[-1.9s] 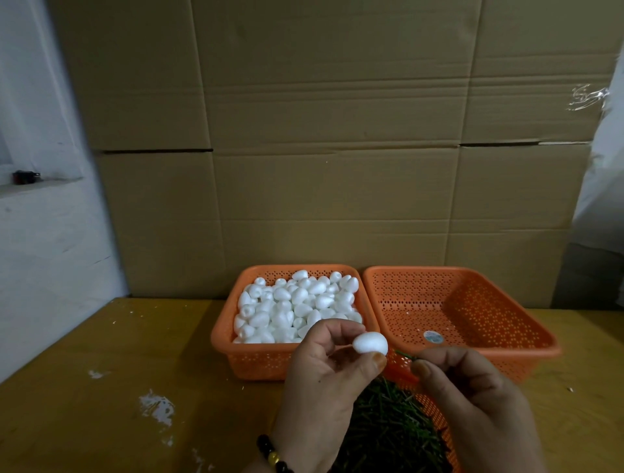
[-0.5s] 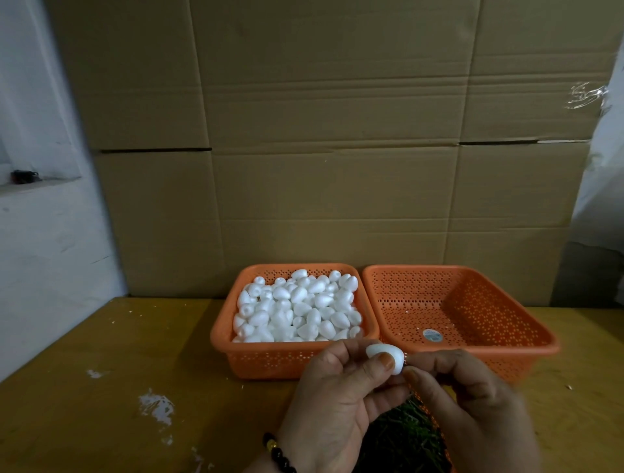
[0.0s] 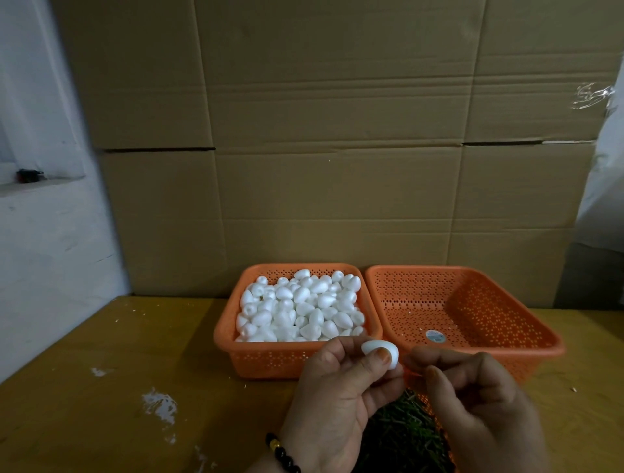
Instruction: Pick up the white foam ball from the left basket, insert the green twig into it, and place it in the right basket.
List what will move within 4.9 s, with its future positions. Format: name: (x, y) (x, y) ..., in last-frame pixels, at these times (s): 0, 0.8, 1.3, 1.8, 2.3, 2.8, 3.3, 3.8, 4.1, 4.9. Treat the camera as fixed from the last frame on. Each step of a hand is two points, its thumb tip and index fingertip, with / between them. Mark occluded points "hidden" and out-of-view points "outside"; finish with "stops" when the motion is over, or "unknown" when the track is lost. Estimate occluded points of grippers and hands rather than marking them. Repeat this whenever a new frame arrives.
green twig: (408, 365) (402, 361) (400, 359) (406, 364) (407, 365) (401, 359) (385, 333) (380, 323) (372, 322) (359, 337)
left hand: (396, 364)/(384, 343) (396, 365)/(389, 343) (384, 355)/(380, 338) (397, 367)/(392, 346) (407, 374)/(394, 347) (392, 364)/(388, 336) (381, 347)/(406, 343) (381, 352)/(403, 347) (373, 343)/(391, 333) (385, 356)/(385, 335)
right hand: (423, 377)/(430, 375) (406, 398)/(414, 387) (414, 376)/(409, 367) (413, 376)/(412, 371) (411, 376)/(410, 373) (401, 377)/(411, 356) (402, 380)/(409, 350) (398, 377)/(406, 353) (399, 383)/(406, 356) (400, 391)/(402, 357)

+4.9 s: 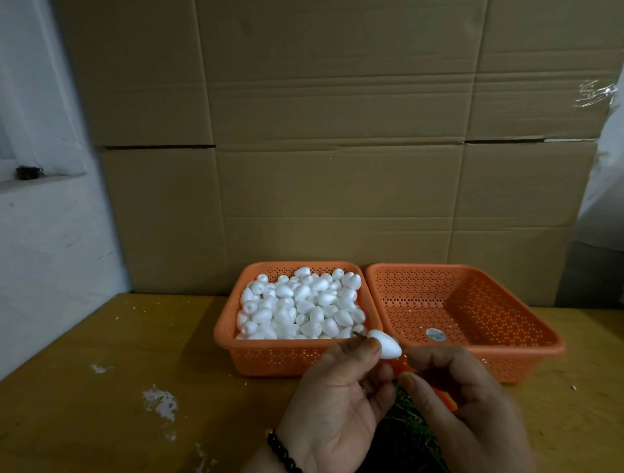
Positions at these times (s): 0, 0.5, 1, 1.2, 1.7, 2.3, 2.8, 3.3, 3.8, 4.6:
white foam ball: (384, 344) (382, 355) (395, 366) (392, 361) (393, 361) (401, 368) (447, 356) (496, 344) stops
green twig: (360, 335) (391, 352) (404, 363) (409, 368) (415, 363) hidden hidden hidden hidden hidden
left hand: (386, 353)/(386, 333) (395, 367)/(390, 344) (417, 387)/(407, 352) (413, 384)/(399, 348) (410, 386)/(403, 350) (419, 380)/(391, 339) (397, 369)/(392, 349) (327, 315)/(335, 302) (318, 335)/(315, 328) (346, 350)/(345, 313)
right hand: (401, 388)/(403, 355) (397, 394)/(403, 349) (404, 398)/(397, 361) (412, 393)/(405, 359) (415, 379)/(406, 365) (400, 397)/(405, 367) (434, 316)/(445, 292) outside/(358, 412) outside/(356, 447) outside

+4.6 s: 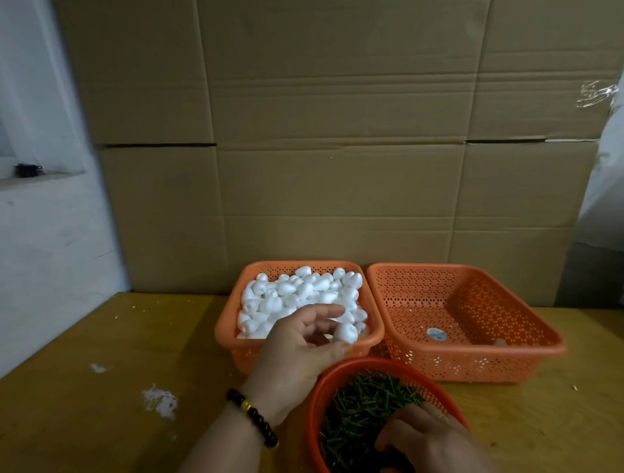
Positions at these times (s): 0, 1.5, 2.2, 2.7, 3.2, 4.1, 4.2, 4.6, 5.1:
white foam ball: (345, 334) (341, 324) (347, 323) stops
left hand: (348, 350)/(347, 312) (345, 339)/(356, 310) (351, 332)/(365, 310) (344, 327)/(360, 297) (345, 326)/(369, 318) (337, 320)/(364, 323) stops
right hand: outside outside/(381, 472) outside/(361, 451) outside/(372, 472) outside outside/(357, 451) (369, 451)/(357, 426) (391, 416)/(394, 414) (426, 375)/(407, 359)

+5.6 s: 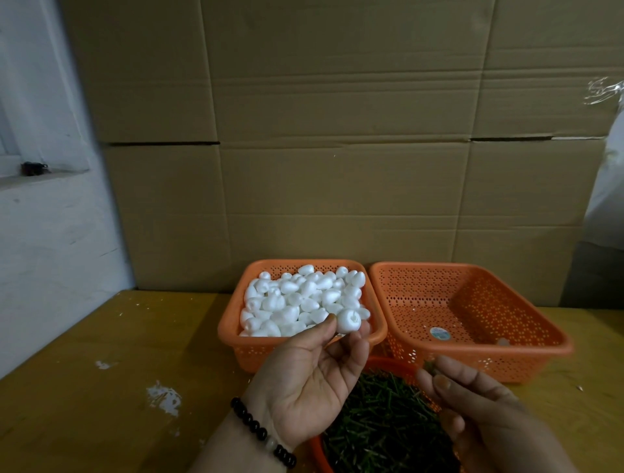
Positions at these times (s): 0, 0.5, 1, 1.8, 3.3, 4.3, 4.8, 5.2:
white foam ball: (348, 321) (352, 323) (362, 329) (374, 336) (380, 342) (360, 331) (364, 332) (367, 335)
green twig: (431, 370) (421, 384) (414, 333) (396, 342) (400, 345) (370, 311) (378, 317) (390, 335)
left hand: (344, 321)/(368, 320) (349, 324)/(369, 321) (361, 330)/(377, 320) (376, 339)/(389, 327) (382, 345)/(390, 333) (359, 325)/(389, 331) (369, 337)/(374, 325) (374, 353)/(366, 327)
right hand: (424, 395)/(417, 368) (427, 388)/(414, 385) (424, 351)/(421, 341) (409, 355)/(408, 351) (403, 361)/(401, 356) (395, 370)/(404, 340) (395, 369)/(400, 342) (397, 366)/(408, 326)

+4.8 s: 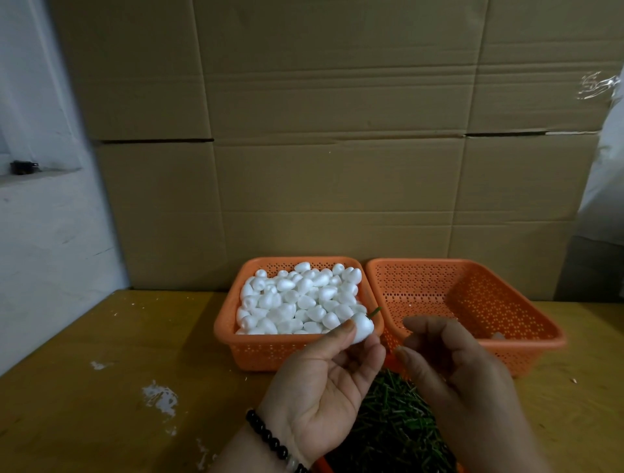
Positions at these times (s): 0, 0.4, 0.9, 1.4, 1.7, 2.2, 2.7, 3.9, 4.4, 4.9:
white foam ball: (360, 328) (363, 331) (383, 353) (442, 319) (461, 287) (446, 323) hidden (438, 331) stops
green twig: (374, 313) (386, 330) (405, 330) (424, 331) hidden hidden hidden hidden hidden hidden
white foam ball: hidden hidden hidden hidden hidden hidden hidden (332, 290) (353, 328) (349, 324)
left hand: (365, 333)/(370, 321) (371, 348)/(362, 323) (401, 357)/(388, 317) (363, 326)/(351, 307) (357, 326)/(349, 311) (324, 316)/(319, 301) (324, 313)/(332, 298) (331, 298)/(339, 283) (355, 333)/(366, 320) (353, 337)/(367, 325)
right hand: (391, 365)/(396, 337) (393, 361)/(404, 321) (382, 368)/(376, 333) (436, 335)/(419, 318) (455, 297)/(454, 271) (436, 320)/(439, 309) (424, 343)/(417, 336) (372, 437)/(362, 402) stops

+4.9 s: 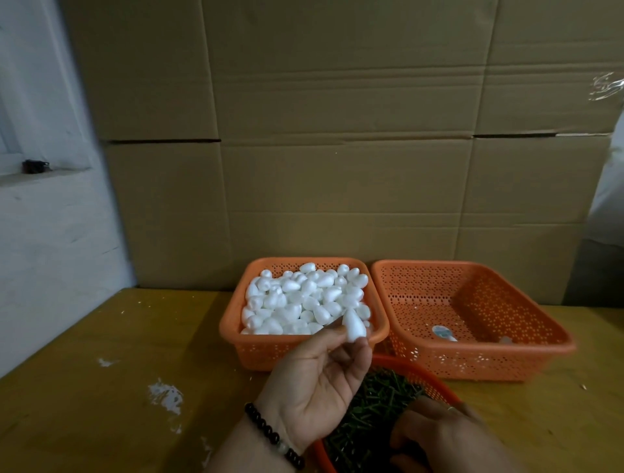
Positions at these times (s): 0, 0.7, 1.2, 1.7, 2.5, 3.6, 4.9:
white foam ball: (355, 326) (361, 326) (361, 326) (360, 324) (365, 332) (370, 332) (363, 330)
left hand: (359, 339)/(373, 327) (361, 336)/(378, 324) (362, 337)/(380, 320) (361, 335)/(379, 311) (384, 351)/(381, 318) (373, 339)/(386, 316) (361, 327)/(381, 325)
right hand: (375, 443)/(369, 409) (373, 443)/(368, 407) (373, 442)/(368, 410) (374, 441)/(367, 409) (375, 440)/(368, 412) (374, 440)/(367, 411) (397, 427)/(415, 421)

